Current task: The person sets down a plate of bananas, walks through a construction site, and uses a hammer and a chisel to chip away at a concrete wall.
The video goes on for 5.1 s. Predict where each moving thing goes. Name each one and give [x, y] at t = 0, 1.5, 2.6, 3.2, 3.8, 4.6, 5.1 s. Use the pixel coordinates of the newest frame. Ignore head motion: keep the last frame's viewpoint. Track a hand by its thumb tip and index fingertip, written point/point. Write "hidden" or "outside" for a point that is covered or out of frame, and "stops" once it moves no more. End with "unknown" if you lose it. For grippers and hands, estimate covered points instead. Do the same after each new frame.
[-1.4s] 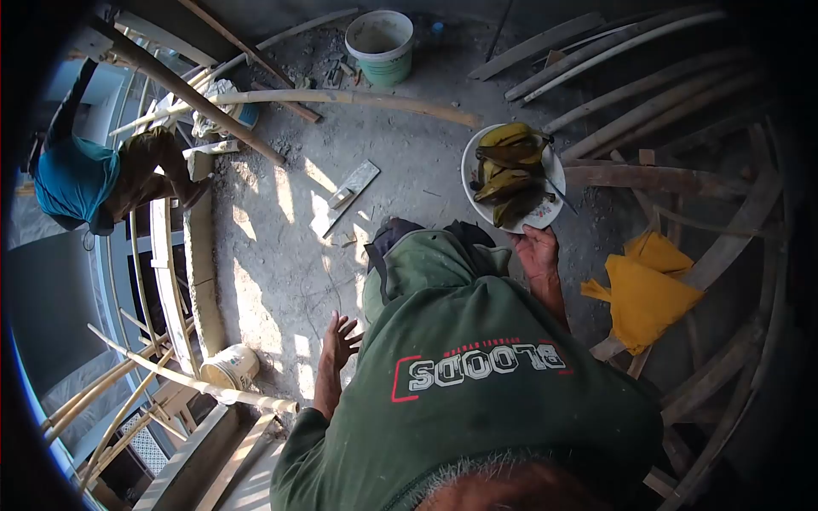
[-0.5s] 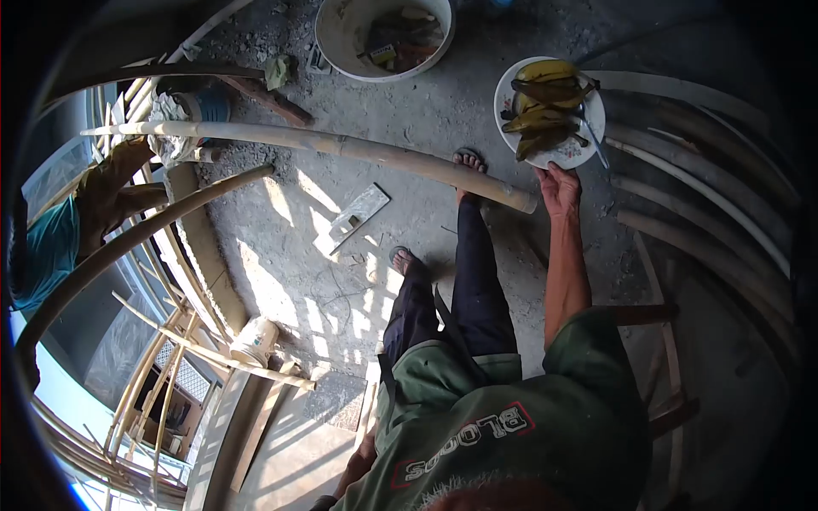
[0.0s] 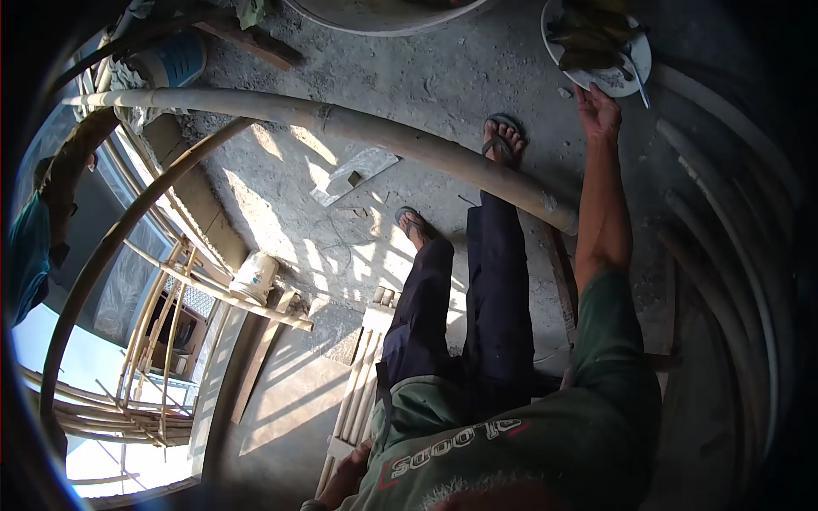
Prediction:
white plate of bananas: [596, 45] [595, 13] stops
left hand: [370, 437]/[388, 442] [391, 429]/[409, 423] [387, 387]/[397, 370] [387, 400]/[406, 391] [339, 384]/[353, 372] [380, 406]/[388, 393] [391, 410]/[399, 396]
right hand: [593, 82]/[596, 69] [571, 302]/[582, 293] [524, 379]/[537, 369] [560, 340]/[568, 334] [521, 396]/[529, 392] [550, 374]/[557, 367] [549, 376]/[556, 368]

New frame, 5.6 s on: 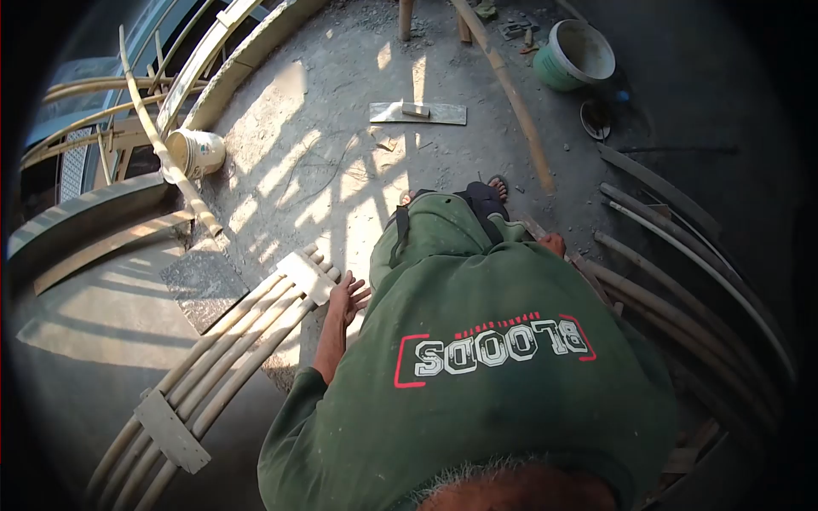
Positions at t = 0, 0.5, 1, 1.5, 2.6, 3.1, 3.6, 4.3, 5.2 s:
left hand: [348, 270]/[354, 276] [362, 326]/[363, 326] [427, 346]/[420, 351] [421, 398]/[422, 399] [344, 416]/[347, 407] [368, 509]/[365, 501] outside [424, 497]/[422, 488] [489, 485]/[490, 481]
right hand: [539, 234]/[545, 236] [517, 183]/[525, 182] [434, 106]/[437, 98] [329, 266]/[330, 253] [295, 444]/[292, 439] [341, 479]/[340, 473] [345, 438]/[343, 436] [400, 490]/[398, 490] [462, 491]/[460, 490]

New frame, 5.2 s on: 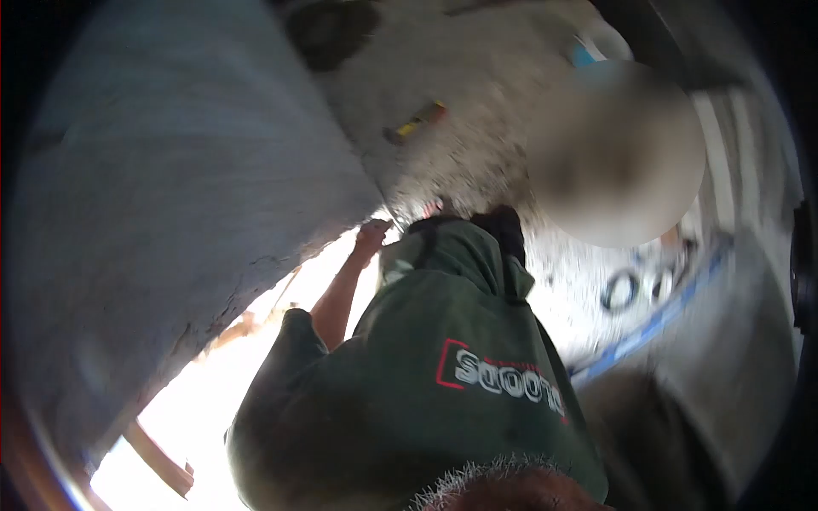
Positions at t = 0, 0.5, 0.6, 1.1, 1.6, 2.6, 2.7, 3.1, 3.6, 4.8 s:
left hand: [392, 227]/[389, 223] [434, 273]/[434, 276] [472, 268]/[474, 280] [507, 250]/[508, 255] [470, 179]/[473, 184] [592, 160]/[594, 161] [594, 172]/[597, 172] [535, 160]/[539, 159] [529, 81]/[534, 84] [552, 84]/[556, 97]
right hand: [521, 280]/[524, 282] [579, 145]/[583, 145] [579, 117]/[582, 117] [456, 48]/[464, 44] [532, 41]/[530, 39] [482, 28]/[477, 24] [498, 16]/[494, 13] [466, 25]/[464, 22] [436, 116]/[427, 115] [422, 121]/[420, 115]

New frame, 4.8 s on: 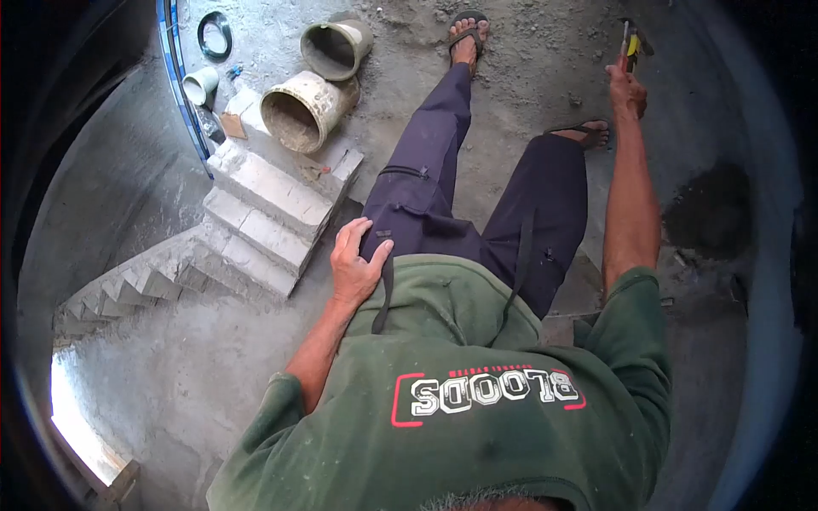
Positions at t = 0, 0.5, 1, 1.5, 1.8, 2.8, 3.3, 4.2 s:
yellow-handled claw hammer: [634, 46] [617, 94] hidden hidden outside hidden outside outside
red-handled chisel: [622, 56] [610, 161] hidden hidden hidden hidden hidden hidden
left hand: [387, 241]/[371, 222] [465, 206]/[460, 184] outside unknown
right hand: [610, 67]/[615, 78] [580, 195]/[589, 185] outside unknown

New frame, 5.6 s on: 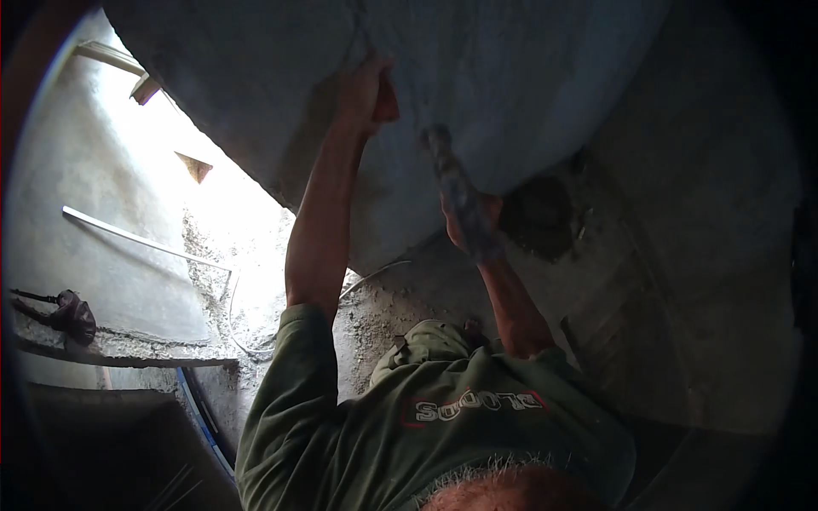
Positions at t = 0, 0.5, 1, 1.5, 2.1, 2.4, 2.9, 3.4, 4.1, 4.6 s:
yellow-handled claw hammer: [465, 204] [538, 211] [553, 235] [490, 155] [548, 227] [545, 223] [472, 155] [518, 191] [537, 207] [579, 313]
red-handled chisel: [382, 87] [417, 83] [409, 71] [409, 52] [413, 70] [413, 68] [406, 74] [398, 66] [395, 87] [394, 76]
left hand: [389, 55]/[390, 65] [414, 50]/[418, 61] [407, 40]/[412, 51] [406, 29]/[409, 37] [409, 38]/[412, 46] [412, 39]/[414, 48] [401, 39]/[401, 52] [393, 38]/[400, 50] [388, 56]/[402, 65] [381, 48]/[391, 58]
right hand: [450, 192]/[460, 206] [511, 194]/[515, 209] [524, 205]/[526, 201] [491, 168]/[497, 171] [512, 166]/[511, 168] [515, 171]/[520, 179] [479, 158]/[488, 167] [504, 154]/[515, 165] [511, 205]/[518, 208] [543, 224]/[532, 221]

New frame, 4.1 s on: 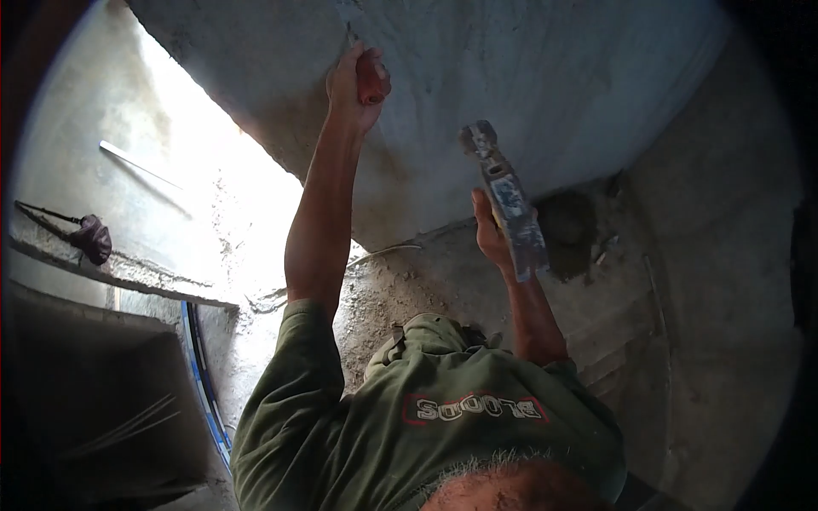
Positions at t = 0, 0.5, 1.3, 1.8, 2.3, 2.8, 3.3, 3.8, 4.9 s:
yellow-handled claw hammer: [505, 208] [481, 330] [517, 258] [471, 187] [529, 226] [502, 214] [436, 176] [471, 183] [442, 218]
red-handled chisel: [367, 72] [365, 61] [376, 56] [368, 82] [367, 70] [377, 57] [367, 61] [369, 69] [355, 54]
left hand: [360, 43]/[376, 51] [356, 35]/[360, 45] [360, 31]/[367, 45] [362, 48]/[372, 59] [362, 42]/[370, 51] [365, 29]/[374, 38] [361, 32]/[369, 44] [366, 36]/[373, 48] [349, 26]/[359, 36]
right hand: [474, 201]/[484, 206] [455, 219]/[450, 215] [467, 170]/[476, 167] [453, 185]/[453, 187] [486, 177]/[490, 192] [449, 164]/[458, 164] [435, 163]/[441, 167] [453, 179]/[456, 180] [435, 162]/[445, 176]

